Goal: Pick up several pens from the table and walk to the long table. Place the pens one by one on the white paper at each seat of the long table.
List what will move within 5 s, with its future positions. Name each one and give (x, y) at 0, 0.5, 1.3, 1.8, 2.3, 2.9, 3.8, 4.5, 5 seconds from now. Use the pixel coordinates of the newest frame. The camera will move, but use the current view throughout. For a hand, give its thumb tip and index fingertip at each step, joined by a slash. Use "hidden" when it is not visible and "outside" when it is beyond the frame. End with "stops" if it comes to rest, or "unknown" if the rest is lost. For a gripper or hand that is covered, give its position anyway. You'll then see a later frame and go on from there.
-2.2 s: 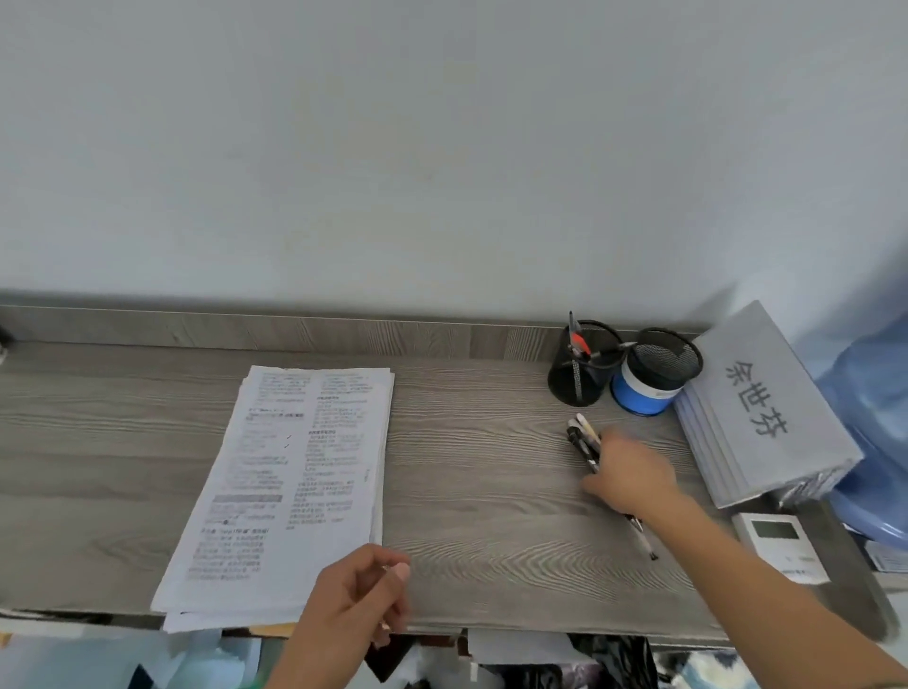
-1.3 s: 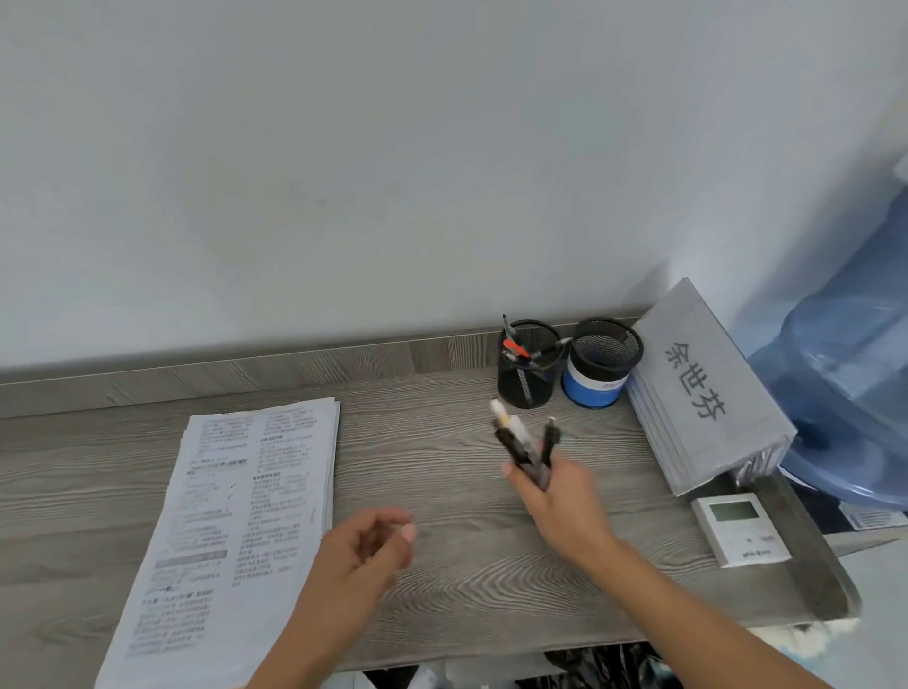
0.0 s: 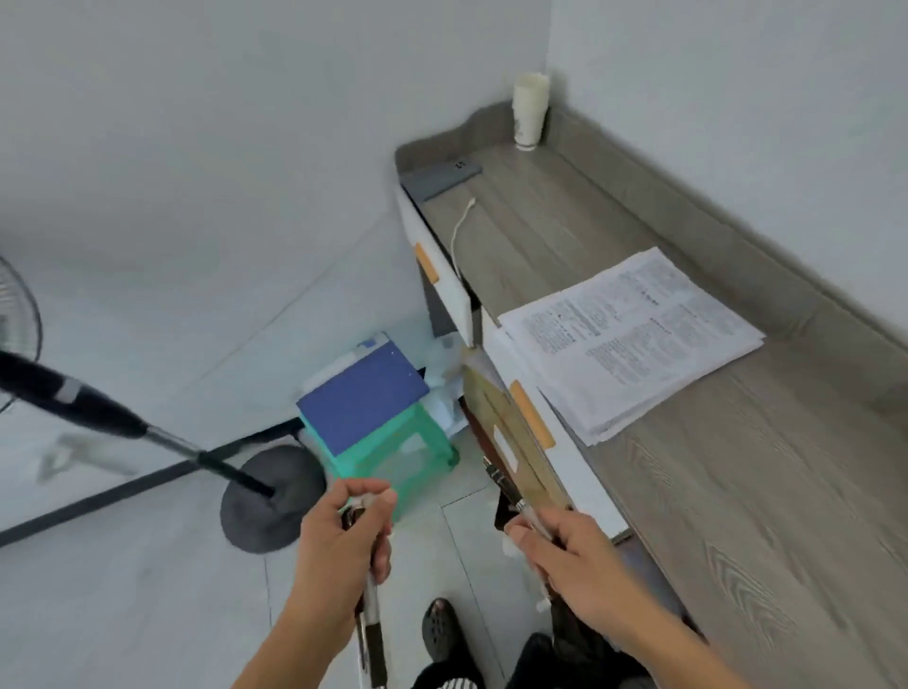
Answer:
black and silver click pen: (516, 500) outside outside outside hidden outside outside outside hidden
white pen with black cap and grip: (370, 611) outside hidden hidden hidden hidden hidden outside outside
left hand: (389, 494)/(387, 495) outside unknown
right hand: (511, 526)/(524, 553) outside outside outside unknown

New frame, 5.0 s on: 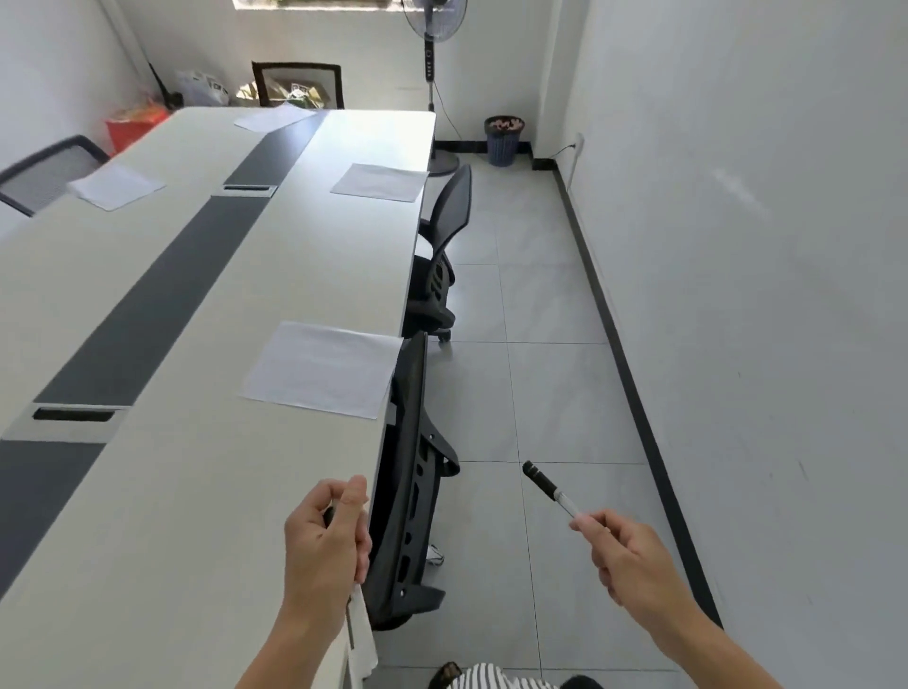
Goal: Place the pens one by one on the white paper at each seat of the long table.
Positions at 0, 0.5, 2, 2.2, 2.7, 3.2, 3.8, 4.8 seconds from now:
white pen with black cap and grip: (559, 497) (529, 333) (358, 313) stops
clear gel pen with black grip: hidden hidden hidden hidden (479, 186) (459, 136) (405, 147) (395, 165)
translucent white pen: (362, 632) (429, 411) (401, 270) (445, 225) (486, 175) (450, 151) (443, 133) (439, 101)
left hand: (359, 477)/(361, 516) (387, 340)/(397, 354) (333, 243)/(351, 253) (377, 200)/(399, 208) (442, 147)/(455, 154) (439, 125)/(441, 133) (415, 124)/(419, 129) (408, 96)/(411, 93)
right hand: (578, 521)/(573, 543) (551, 341)/(544, 356) (402, 260)/(401, 262) (457, 211)/(461, 215) (500, 166)/(495, 176) (482, 126)/(482, 133) (422, 133)/(426, 142) (445, 96)/(441, 105)

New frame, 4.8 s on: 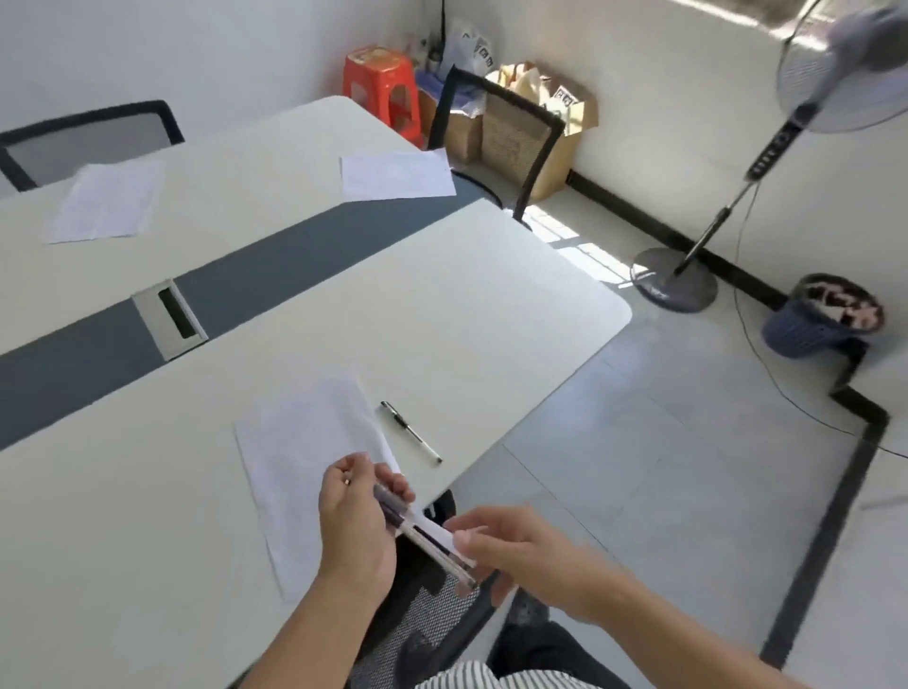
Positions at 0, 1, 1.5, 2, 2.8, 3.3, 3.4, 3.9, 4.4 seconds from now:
clear gel pen with black grip: (423, 541) (725, 333) (725, 196) (652, 142) (508, 95) (440, 98) (414, 108) (369, 148) (370, 150)
translucent white pen: (433, 531) (706, 316) (654, 228) (641, 173) (532, 138) (547, 122) (550, 119) (563, 104) (548, 82)
left hand: (365, 452)/(373, 457) (667, 289)/(676, 283) (629, 188)/(636, 181) (607, 140)/(611, 144) (489, 114)/(493, 117) (476, 113)/(479, 116) (484, 117)/(484, 119) (537, 121)/(525, 118) (509, 84)/(503, 81)
right hand: (448, 543)/(439, 537) (768, 341)/(748, 332) (741, 203)/(740, 213) (668, 141)/(675, 150) (526, 87)/(530, 98) (452, 88)/(456, 92) (429, 99)/(429, 106) (390, 139)/(382, 142) (466, 84)/(461, 91)

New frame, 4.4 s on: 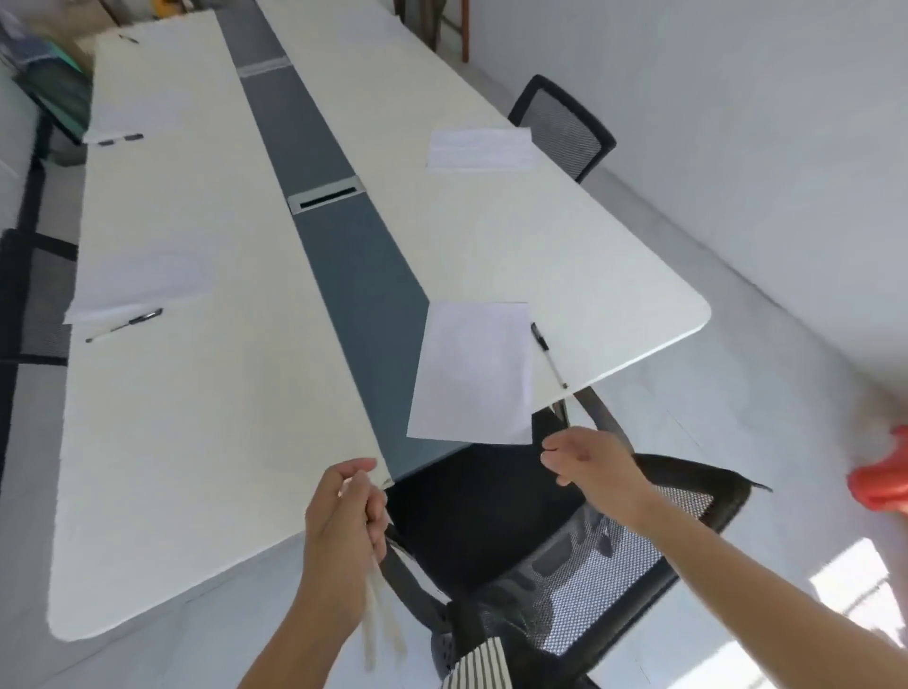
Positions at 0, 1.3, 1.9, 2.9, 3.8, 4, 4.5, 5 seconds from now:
translucent white pen: (387, 614) outside (905, 245) (644, 91) (462, 109) (452, 134) (459, 123) (464, 119)
cream and orange pen: (369, 625) (838, 495) (819, 258) (650, 113) (578, 71) (589, 71) (572, 58) (542, 18)
left hand: (360, 473)/(382, 466) (856, 406)/(850, 422) (817, 199)/(820, 209) (616, 85)/(622, 88) (530, 73)/(534, 75) (543, 79)/(545, 81) (535, 59)/(536, 60) (525, 13)/(527, 13)
right hand: (544, 453)/(543, 448) outside outside (676, 63)/(679, 73) (479, 80)/(487, 89) (470, 107)/(470, 115) (483, 95)/(477, 101) (552, 15)/(553, 24)

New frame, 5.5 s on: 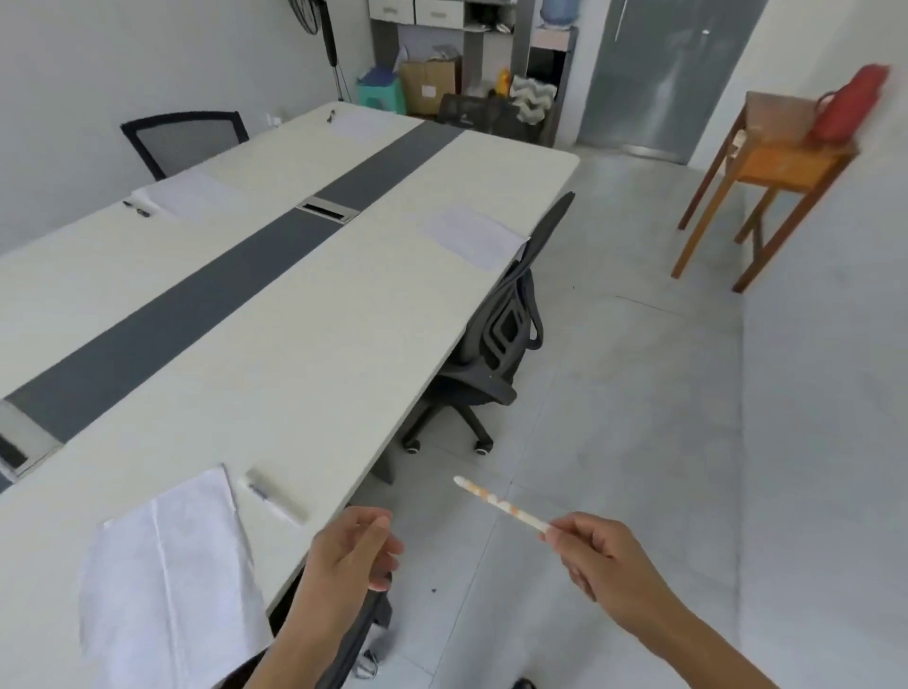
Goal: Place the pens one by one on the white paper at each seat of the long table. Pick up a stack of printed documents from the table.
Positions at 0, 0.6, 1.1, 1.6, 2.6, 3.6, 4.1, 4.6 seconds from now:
cream and orange pen: (508, 507) (648, 322) (659, 218) (638, 149) (502, 203) (550, 135) hidden hidden
left hand: (382, 523)/(395, 528) (512, 351)/(519, 352) (533, 242)/(539, 242) (546, 198)/(550, 198) (487, 223)/(489, 223) (583, 147)/(586, 149) (622, 125)/(625, 125) (608, 74)/(609, 74)
right hand: (550, 533)/(542, 552) (658, 359)/(653, 353) (664, 240)/(657, 239) (625, 158)/(619, 166) (496, 213)/(497, 213) (659, 143)/(655, 143) (700, 126)/(696, 125) (673, 73)/(671, 72)

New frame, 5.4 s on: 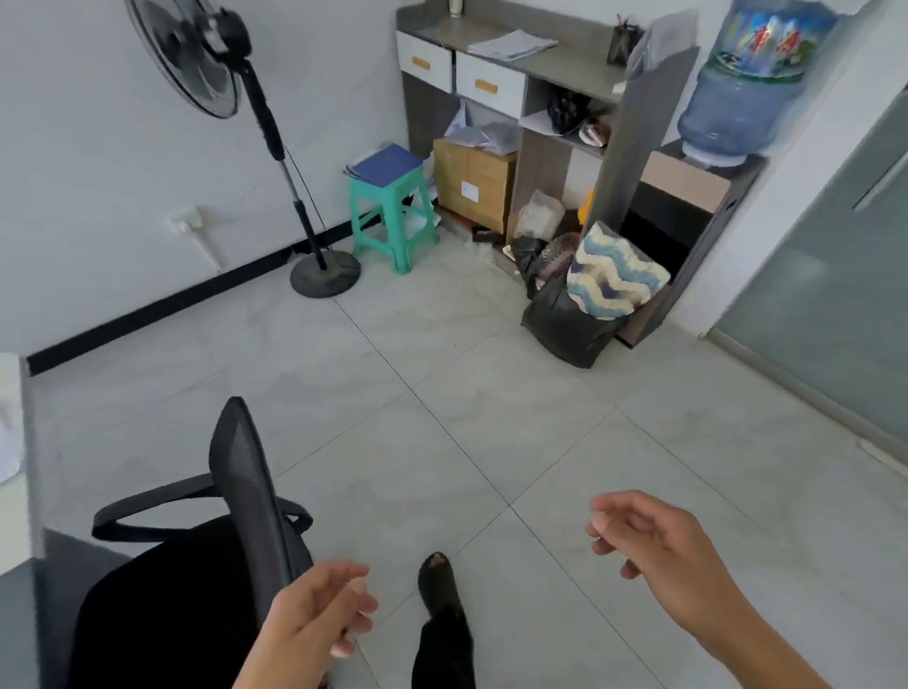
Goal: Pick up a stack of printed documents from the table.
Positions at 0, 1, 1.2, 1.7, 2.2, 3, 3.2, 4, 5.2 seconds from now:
stack of printed documents: (512, 45) (512, 45) (512, 45) (512, 45) (512, 45) (512, 45) (509, 45) outside (498, 11)
left hand: (360, 588)/(373, 581) (390, 159)/(397, 158) (389, 147)/(394, 146) (395, 76)/(399, 76) (433, 48)/(436, 49) (493, 34)/(498, 35) (489, 47)/(497, 49) outside (483, 7)/(488, 15)
right hand: (597, 520)/(588, 512) (497, 135)/(493, 133) (479, 114)/(476, 114) (477, 77)/(474, 73) (501, 44)/(500, 45) (530, 29)/(545, 43) (529, 32)/(534, 46) outside (507, 7)/(509, 12)

